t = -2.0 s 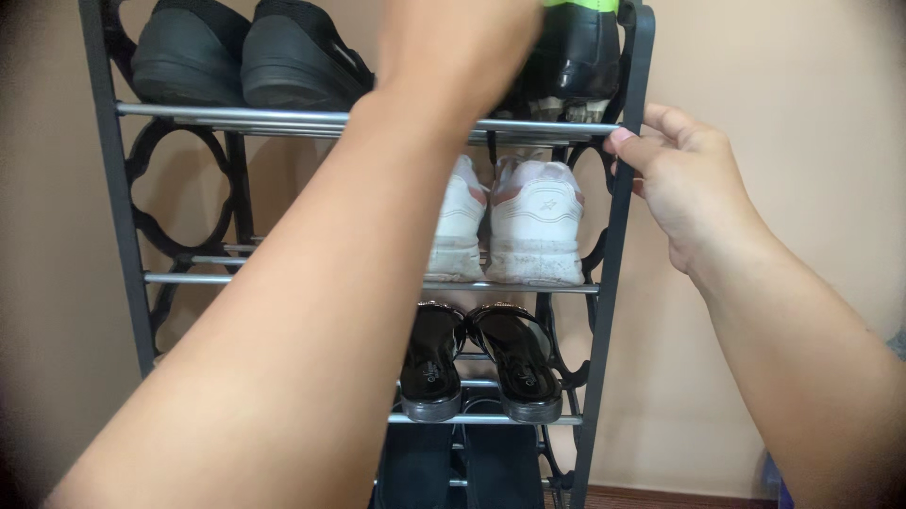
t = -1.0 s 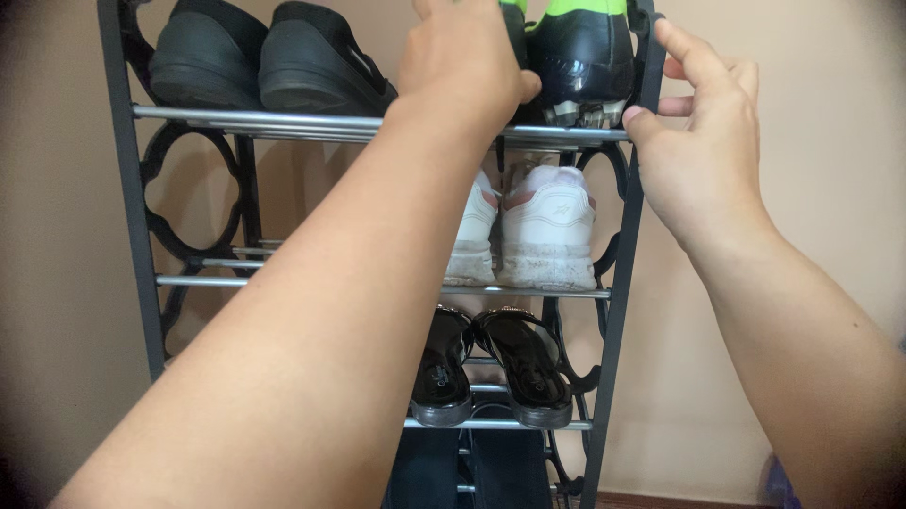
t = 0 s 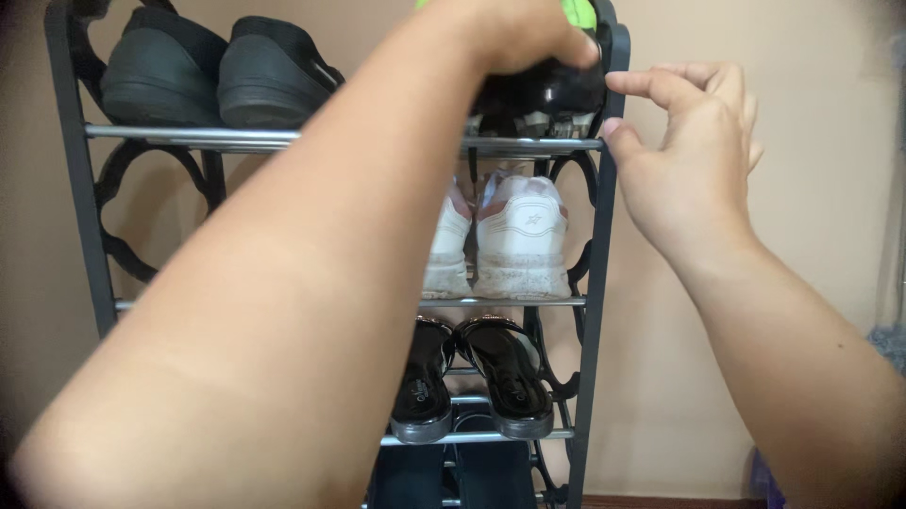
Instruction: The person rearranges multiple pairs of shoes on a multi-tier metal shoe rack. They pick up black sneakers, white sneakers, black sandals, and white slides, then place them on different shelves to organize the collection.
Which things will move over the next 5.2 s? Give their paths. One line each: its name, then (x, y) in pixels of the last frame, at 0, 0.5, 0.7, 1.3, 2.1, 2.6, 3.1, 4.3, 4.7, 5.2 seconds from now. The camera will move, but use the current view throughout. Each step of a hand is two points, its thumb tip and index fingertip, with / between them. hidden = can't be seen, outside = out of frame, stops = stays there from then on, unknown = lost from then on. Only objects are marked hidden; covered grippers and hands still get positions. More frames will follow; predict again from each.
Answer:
black and neon green cleat: (493, 92) (493, 92) (493, 92) (464, 52) (399, 82) (399, 82) (399, 82) (399, 82) (441, 73) (476, 57)
black and neon green cleat: (561, 78) (551, 79) (524, 81) (524, 81) (524, 81) (524, 81) (524, 81) (524, 81) (541, 83) (551, 65)
black sneaker: (163, 71) (163, 71) (163, 71) (163, 71) (163, 71) (244, 74) (251, 61) hidden (228, 82) (228, 82)
black sneaker: (275, 76) (275, 76) (275, 76) (275, 76) (275, 76) (296, 79) (322, 79) (304, 91) stops
left hand: (592, 58)/(552, 28) (562, 36)/(522, 9) (527, 49)/(487, 6) (491, 114)/outside (343, 187)/(327, 139) (266, 118)/(227, 12) (270, 123)/(247, 10) (294, 78)/(259, 4) (496, 87)/outside (508, 94)/outside
right hand: (608, 128)/(610, 93) (585, 133)/(600, 120) (582, 131)/(597, 135) (582, 133)/(595, 140) (495, 182)/(494, 176) (289, 116)/(311, 9) (339, 122)/(374, 16) (463, 77)/(499, 21) (533, 127)/(587, 4) (529, 117)/outside

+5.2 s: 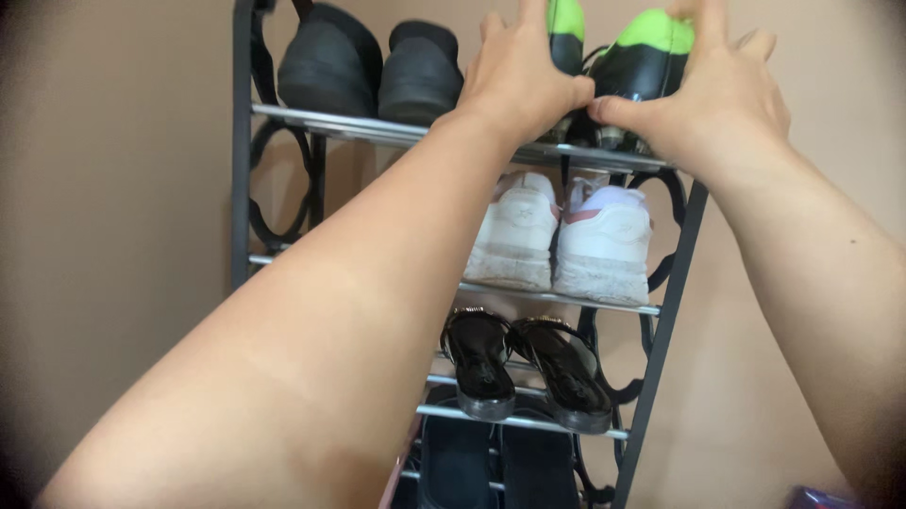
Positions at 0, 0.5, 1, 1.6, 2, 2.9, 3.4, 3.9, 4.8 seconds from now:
black and neon green cleat: (562, 64) (553, 59) (524, 104) stops
black and neon green cleat: (640, 73) (637, 66) (615, 126) stops
black sneaker: (330, 64) (330, 64) (342, 66) (357, 69) (355, 66) hidden hidden (320, 89) (320, 89)
black sneaker: (420, 73) (420, 73) (420, 73) (411, 83) (413, 83) (416, 98) stops
white sneaker with pink trim: (514, 233) (514, 233) (514, 233) (514, 233) (514, 233) (514, 233) (514, 233) (514, 233) (513, 209)
left hand: (582, 100)/outside (570, 105)/outside (400, 7)/outside (371, 105)/(321, 20) (373, 120)/(311, 24) (283, 281)/(224, 241) (447, 346)/(416, 304) (488, 341)/(487, 307) (545, 259)/(507, 149)
right hand: (601, 123)/(682, 9) (597, 118)/(679, 3) (538, 64)/outside (399, 118)/(428, 51) (409, 105)/(434, 55) (643, 313)/(666, 263) (759, 353)/(764, 318) (693, 333)/(686, 278) (572, 268)/(640, 191)

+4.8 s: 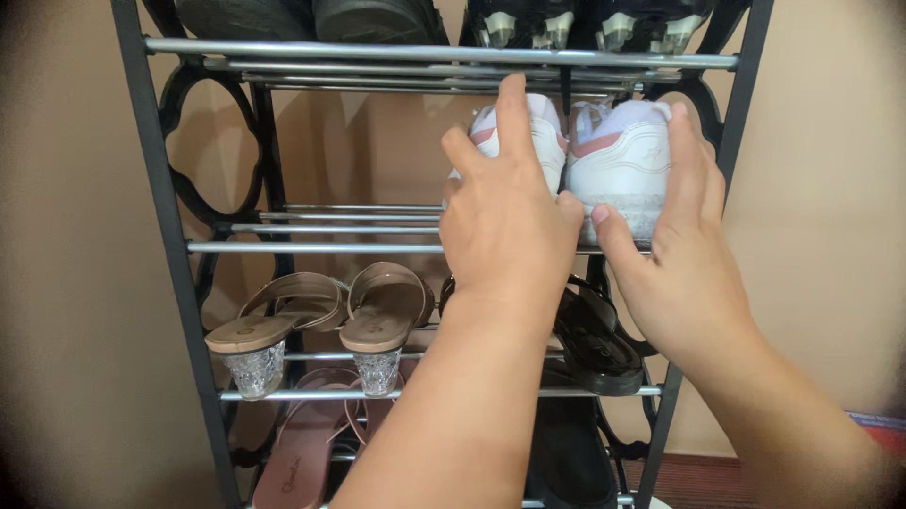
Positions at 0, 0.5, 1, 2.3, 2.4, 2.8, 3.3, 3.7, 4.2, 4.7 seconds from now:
white sneaker with pink trim: (521, 148) (408, 144) (320, 161) (286, 157) (283, 158) (252, 159) stops
white sneaker with pink trim: (623, 167) (611, 170) (611, 176) (611, 176) (611, 176) (611, 176) (602, 157) (554, 146) (404, 147) (386, 150)
left hand: (563, 207)/(508, 71) (432, 205)/(364, 64) (378, 227)/(253, 91) (310, 218)/(195, 106) (307, 219)/(193, 108) (370, 182)/(250, 54) (657, 215)/(571, 85) (593, 208)/(513, 81) (452, 203)/(345, 61) (434, 207)/(325, 61)
right hand: (598, 214)/(679, 107) (607, 214)/(692, 108) (403, 280)/(411, 189) (421, 296)/(415, 229) (420, 298)/(413, 229) (471, 265)/(466, 201) (695, 219)/(721, 140) (672, 230)/(739, 128) (682, 231)/(733, 146) (558, 199)/(601, 114)

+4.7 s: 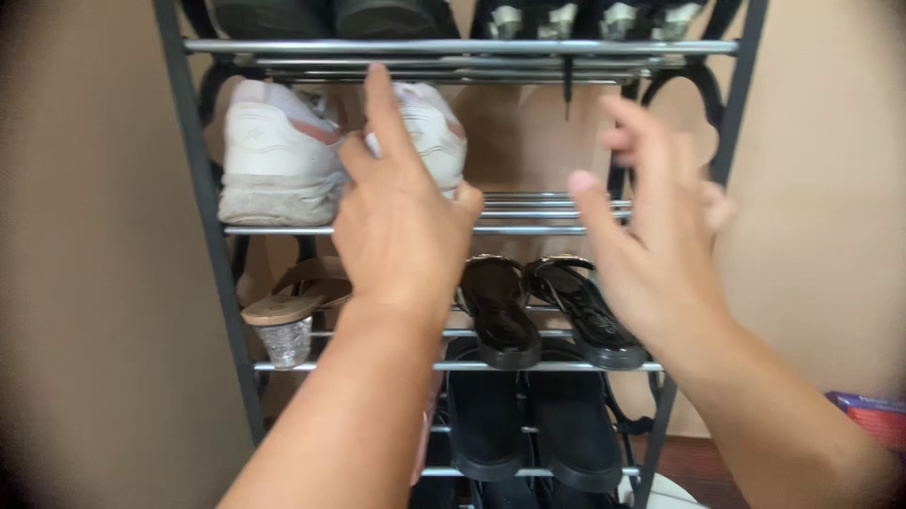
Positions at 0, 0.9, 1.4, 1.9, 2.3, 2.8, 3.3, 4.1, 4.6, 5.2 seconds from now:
white sneaker with pink trim: (420, 144) (409, 164) (408, 161) (418, 158) stops
black slide sandal: (486, 414) (486, 414) (486, 414) (486, 414) (486, 414) (486, 414) (483, 382) (471, 458) outside (557, 201)
left hand: (463, 196)/(370, 64) (322, 223)/(242, 141) (322, 224)/(234, 142) (319, 310)/(245, 240) (466, 460)/(422, 387) (496, 462)/(435, 424) (475, 400)/(472, 417) (469, 483)/(477, 499) outside (556, 218)/(566, 239)
right hand: (580, 187)/(621, 107) (380, 210)/(438, 113) (387, 202)/(446, 110) (668, 231)/(666, 185) (622, 463)/(609, 427) (607, 454)/(601, 461) (587, 418)/(585, 441) (595, 441)/(598, 454) (511, 502)/(567, 453) (619, 174)/(590, 153)

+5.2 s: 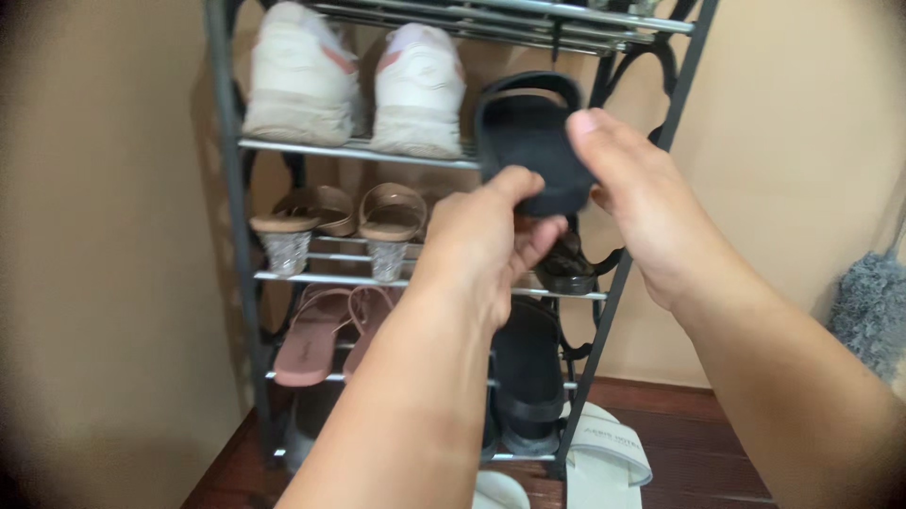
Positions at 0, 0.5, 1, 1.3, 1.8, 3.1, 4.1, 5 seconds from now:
black slide sandal: (535, 146) (508, 132) (508, 125) (520, 132) (520, 132) (520, 132) (485, 117) (511, 125)
black slide sandal: (528, 365) (528, 365) (528, 365) (528, 365) (517, 361) (530, 213) (661, 200) (659, 202)
left hand: (532, 167)/(538, 189) (500, 185)/(495, 123) (478, 187)/(493, 121) (474, 308)/(445, 254) (509, 381)/(482, 380) (385, 280)/(421, 273) (551, 146)/(575, 117) (476, 157)/(507, 145)
right hand: (584, 129)/(564, 120) (539, 157)/(523, 133) (527, 157)/(513, 136) (601, 207)/(594, 181) (541, 388)/(552, 354) (506, 291)/(605, 208) (673, 220)/(700, 142) (729, 202)/(729, 131)

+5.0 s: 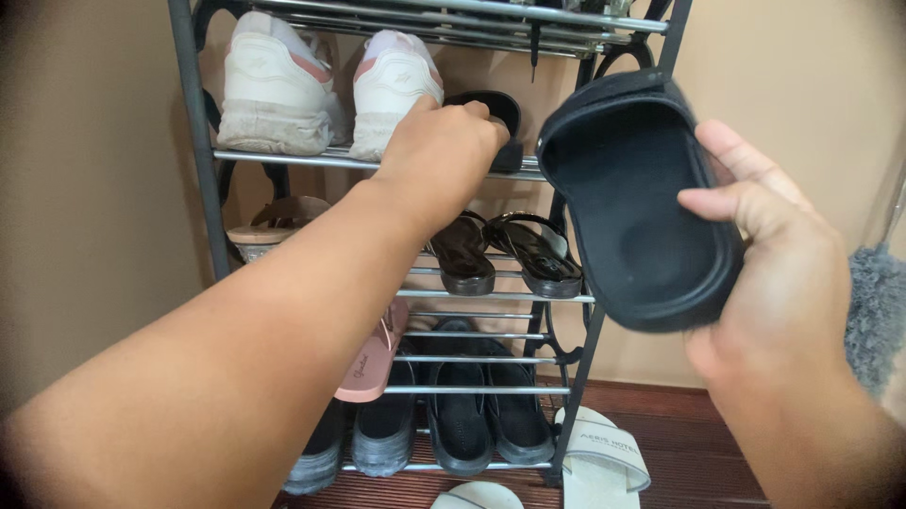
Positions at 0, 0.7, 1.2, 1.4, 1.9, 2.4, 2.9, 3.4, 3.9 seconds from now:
black slide sandal: (493, 130) (485, 131) (485, 131) (485, 131) (485, 131) (485, 131) (490, 119) (494, 107) (486, 116)
black slide sandal: (637, 202) (595, 130) (593, 117) (604, 90) (599, 108) (581, 103) (582, 140) (583, 116) (557, 106)
left hand: (460, 162)/(490, 149) (584, 198)/(613, 142) (595, 153)/(596, 135) (578, 133)/(581, 104) (594, 148)/(590, 124) (598, 169)/(607, 148) (528, 181)/(552, 114) (475, 141)/(483, 123) (498, 174)/(499, 167)
right hand: (703, 200)/(702, 130) (661, 103)/(637, 92) (646, 138)/(623, 137) (644, 142)/(626, 138) (644, 142)/(627, 136) (640, 149)/(627, 141) (642, 143)/(665, 109) (574, 157)/(587, 117) (545, 136)/(555, 97)

